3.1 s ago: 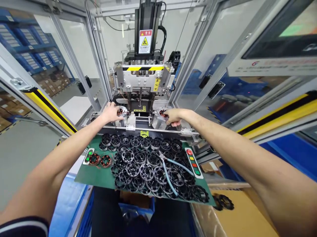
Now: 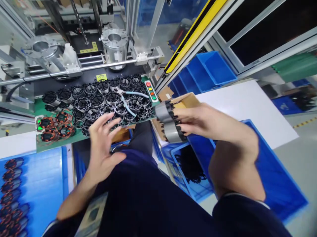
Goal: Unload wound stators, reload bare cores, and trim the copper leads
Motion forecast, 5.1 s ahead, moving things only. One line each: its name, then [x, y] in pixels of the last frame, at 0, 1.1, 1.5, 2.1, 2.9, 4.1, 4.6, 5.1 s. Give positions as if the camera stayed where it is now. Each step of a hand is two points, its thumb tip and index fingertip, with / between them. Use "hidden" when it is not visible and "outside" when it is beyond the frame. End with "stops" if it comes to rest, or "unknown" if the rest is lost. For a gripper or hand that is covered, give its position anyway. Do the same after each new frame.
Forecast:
bare steel stator core: [165, 112] [90, 136] [79, 128] [83, 119] [81, 114] [113, 24] [115, 38] [113, 39]
bare steel stator core: [174, 131] [82, 152] [83, 156] [82, 149] [95, 143] [83, 120] [71, 123] [79, 125]
left hand: [127, 161]/[107, 119] [102, 151]/[87, 128] [61, 132]/[101, 128] [63, 123]/[104, 136] [66, 105]/[106, 124] [76, 111]/[81, 112] [74, 123]/[77, 114] [92, 131]/[70, 112]
right hand: [172, 131]/[168, 127] [58, 146]/[73, 136] [61, 134]/[60, 115] [72, 139]/[65, 114] [65, 117]/[69, 108] [109, 42]/[107, 18] [115, 49]/[110, 36] [116, 56]/[115, 52]

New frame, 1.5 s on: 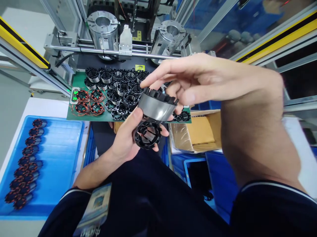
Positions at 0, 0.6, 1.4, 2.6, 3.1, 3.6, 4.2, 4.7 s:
bare steel stator core: [157, 105] [160, 98] [153, 93] [184, 9] [176, 25] [175, 25] [173, 30] [171, 34]
bare steel stator core: [147, 134] [150, 127] [151, 126] [132, 101] [126, 99] [131, 104] [123, 104] [114, 98]
left hand: [151, 102]/[161, 112] [148, 95]/[167, 121] [129, 79]/[168, 111] [131, 90]/[129, 92] [136, 99]/[128, 93] [144, 113]/[126, 89] [135, 113]/[115, 88] [93, 94]/[110, 95]
right hand: [172, 103]/[136, 87] [169, 112]/[138, 87] [158, 89]/[139, 83] [170, 27]/outside [172, 37]/[170, 22] [168, 45]/[170, 40] [137, 71]/[121, 42] [122, 113]/[102, 88]

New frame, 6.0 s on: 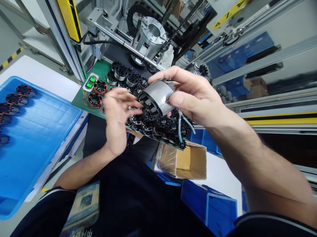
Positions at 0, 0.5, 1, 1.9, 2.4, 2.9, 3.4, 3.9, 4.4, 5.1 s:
bare steel stator core: [158, 99] [130, 115] [144, 97] [160, 22] [158, 21] [158, 20] [155, 25] stops
left hand: [102, 83]/[125, 89] [48, 91]/[98, 56] [41, 78]/[53, 75] [65, 83]/[72, 87] [66, 82]/[74, 87] [65, 84]/[74, 87] [66, 85]/[75, 87] [65, 86]/[73, 89] [59, 84]/[69, 89] [98, 105]/[88, 95]
right hand: [165, 96]/[147, 83] [140, 116]/[128, 97] [152, 96]/[137, 84] [152, 39]/[156, 19] [158, 37]/[155, 20] [153, 36]/[157, 17] [145, 8]/outside outside unknown

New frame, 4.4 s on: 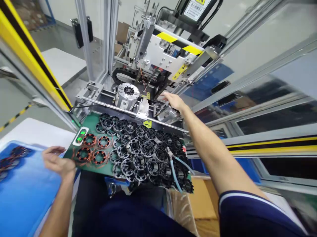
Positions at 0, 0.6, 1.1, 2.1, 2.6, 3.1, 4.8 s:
copper-wound stator: [83, 155] [81, 155] [42, 180] outside outside [131, 235] outside
left hand: [49, 150]/[59, 148] [88, 156]/[78, 147] [55, 170]/[47, 160] outside/[138, 220] unknown

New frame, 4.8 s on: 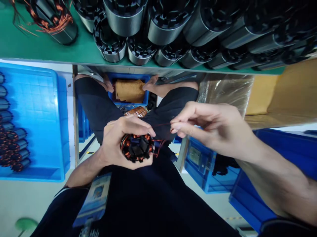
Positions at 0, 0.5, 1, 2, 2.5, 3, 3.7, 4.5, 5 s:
copper-wound stator: [136, 146] [136, 135] [135, 138] [146, 148] [153, 140] [160, 139] [95, 122] [62, 61] [63, 25]
copper-wound stator: [55, 18] [55, 18] [55, 18] [55, 18] [55, 18] [55, 18] [55, 18] [121, 148] [143, 124]
left hand: [159, 156]/[153, 131] [163, 153]/[152, 118] [160, 153]/[146, 122] [173, 158]/[161, 133] [138, 151]/[147, 132] [157, 138]/[167, 139] [108, 121]/[108, 115] [79, 66]/[52, 47] [124, 134]/[109, 90]
right hand: [171, 127]/[175, 126] [161, 139]/[165, 132] [160, 148]/[153, 140] [170, 144]/[174, 151] [170, 136]/[175, 146] [191, 160]/[178, 145] [135, 102]/[126, 93] [124, 156]/[130, 155] [138, 133]/[144, 136]

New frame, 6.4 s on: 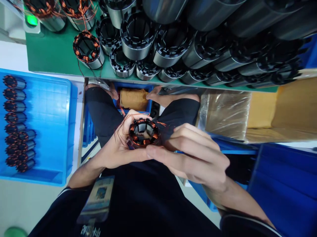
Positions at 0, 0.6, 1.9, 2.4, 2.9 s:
copper-wound stator: [144, 132] [139, 129] [133, 129] [137, 118] [145, 136]
left hand: [152, 162]/[154, 120] [141, 129]/[149, 121] [154, 140]/[130, 111] [145, 113]/[143, 108] unknown
right hand: [151, 148]/[139, 147] [151, 142]/[141, 138] [166, 164]/[167, 164] [153, 155]/[146, 157] [149, 151]/[153, 132]

